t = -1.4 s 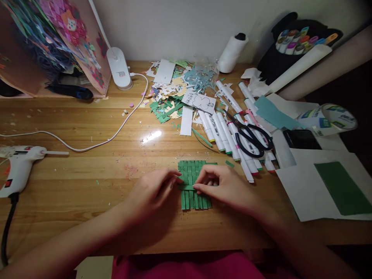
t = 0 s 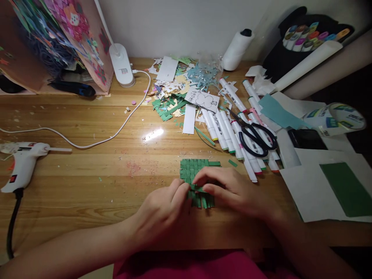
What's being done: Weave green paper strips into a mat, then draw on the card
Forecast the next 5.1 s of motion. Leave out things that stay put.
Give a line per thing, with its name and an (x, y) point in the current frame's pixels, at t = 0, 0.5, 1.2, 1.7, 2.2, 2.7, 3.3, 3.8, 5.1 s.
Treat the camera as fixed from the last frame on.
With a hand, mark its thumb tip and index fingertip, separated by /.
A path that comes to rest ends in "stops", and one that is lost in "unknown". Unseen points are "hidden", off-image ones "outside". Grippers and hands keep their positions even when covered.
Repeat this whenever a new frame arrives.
green paper strip: (196, 189) (186, 185) (181, 191) (180, 191) (182, 192) (204, 190) (197, 188) stops
left hand: (186, 197)/(189, 193) (192, 190)/(188, 182) (183, 187)/(182, 195) (183, 186)/(182, 193) (185, 187)/(182, 194) (188, 196)/(191, 190) (184, 197)/(189, 186) (181, 211)/(193, 197) (185, 218)/(195, 204)
right hand: (201, 187)/(195, 189) (217, 238)/(190, 190) (192, 203)/(188, 187) (194, 196)/(189, 191) (191, 181)/(193, 183) (191, 179)/(194, 178) (204, 191)/(203, 192) (203, 189)/(202, 189) (196, 187)/(199, 192)

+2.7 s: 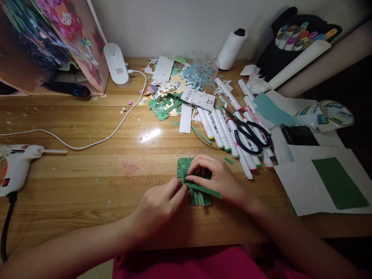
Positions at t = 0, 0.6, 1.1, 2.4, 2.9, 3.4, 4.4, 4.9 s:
green paper strip: (201, 188) (194, 186) (195, 185) (193, 187) (195, 185) (186, 189) (183, 179) (182, 180)
left hand: (185, 195)/(188, 189) (181, 195)/(186, 185) (178, 209)/(190, 195) (182, 216)/(192, 202) (181, 202)/(191, 194) (192, 192)/(192, 186) (188, 186)/(190, 184) (189, 187)/(190, 185)
right hand: (188, 177)/(191, 176) (201, 189)/(200, 190) (200, 187)/(199, 187) (193, 186)/(196, 190) (198, 189)/(201, 184) (199, 216)/(192, 189) (199, 205)/(195, 185) (202, 200)/(196, 191)

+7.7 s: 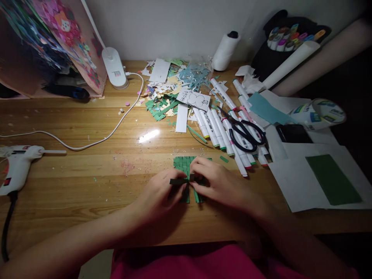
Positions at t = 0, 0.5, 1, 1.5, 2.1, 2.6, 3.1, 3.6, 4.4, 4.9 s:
green paper strip: (179, 181) (199, 184) (197, 182) (194, 182) (199, 181) (193, 183) stops
left hand: (185, 185)/(187, 182) (186, 185)/(187, 187) (185, 181)/(188, 179) (186, 182)/(186, 187) (192, 186)/(190, 193) stops
right hand: (195, 182)/(196, 184) (191, 179)/(198, 181) (197, 181)/(201, 182) (200, 181)/(202, 182) (196, 174)/(203, 180) (205, 193)/(201, 181) (203, 184)/(201, 179) (203, 184)/(195, 173) (199, 179)/(200, 181) (200, 175)/(198, 176)

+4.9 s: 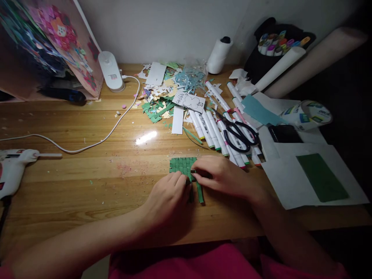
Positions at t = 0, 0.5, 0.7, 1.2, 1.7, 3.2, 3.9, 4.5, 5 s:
green paper strip: hidden hidden hidden hidden hidden hidden (152, 115) (183, 169) (185, 188)
left hand: (189, 184)/(187, 192) (190, 186)/(188, 188) (190, 185)/(187, 186) (183, 207)/(194, 193) (188, 215)/(194, 197) (175, 171)/(186, 165) (148, 111)/(146, 110) (174, 169)/(173, 158) (181, 208)/(178, 191)
right hand: (195, 175)/(194, 177) (198, 181)/(200, 183) (201, 184)/(201, 186) (203, 184)/(203, 186) (199, 185)/(203, 186) (192, 161)/(198, 170) (193, 159)/(197, 167) (185, 173)/(178, 163) (190, 185)/(189, 189)

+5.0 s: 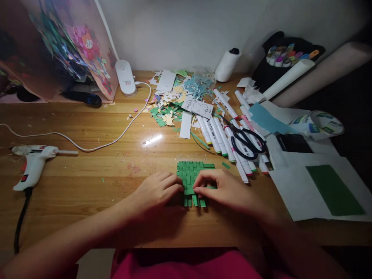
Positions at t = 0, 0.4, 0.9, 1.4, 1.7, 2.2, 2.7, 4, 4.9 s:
left hand: (188, 210)/(185, 193) (181, 190)/(182, 192) (180, 192)/(184, 193) (176, 183)/(182, 187) (177, 182)/(183, 187) (176, 182)/(181, 187) (187, 203)/(184, 189) (187, 201)/(184, 183) (181, 200)/(191, 186)
right hand: (197, 189)/(196, 192) (195, 193)/(193, 197) (190, 194)/(190, 194) (189, 194)/(191, 195) (188, 193)/(191, 194) (188, 194)/(192, 196) (189, 193)/(195, 194) (187, 193)/(192, 193) (199, 199)/(201, 196)

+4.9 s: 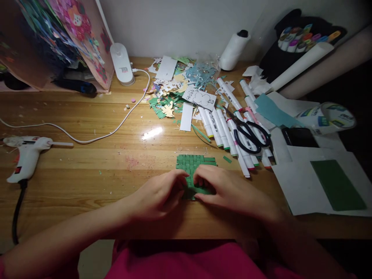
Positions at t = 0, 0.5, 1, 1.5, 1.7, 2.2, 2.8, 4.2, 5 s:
green paper strip: (196, 189) (192, 186) (192, 185) (193, 187) (197, 189) (182, 188) (178, 188) hidden hidden
left hand: (180, 194)/(190, 179) (173, 175)/(178, 169) (175, 181)/(183, 179) (181, 191)/(190, 190) (183, 194)/(191, 191) (186, 187)/(188, 190) (183, 186)/(186, 191) unknown
right hand: (198, 193)/(201, 190) (196, 187)/(199, 188) (195, 187)/(197, 188) (196, 186)/(197, 189) (195, 189)/(198, 188) (192, 199)/(194, 188) (192, 188)/(191, 188) (195, 188)/(194, 190) (193, 187)/(192, 188)

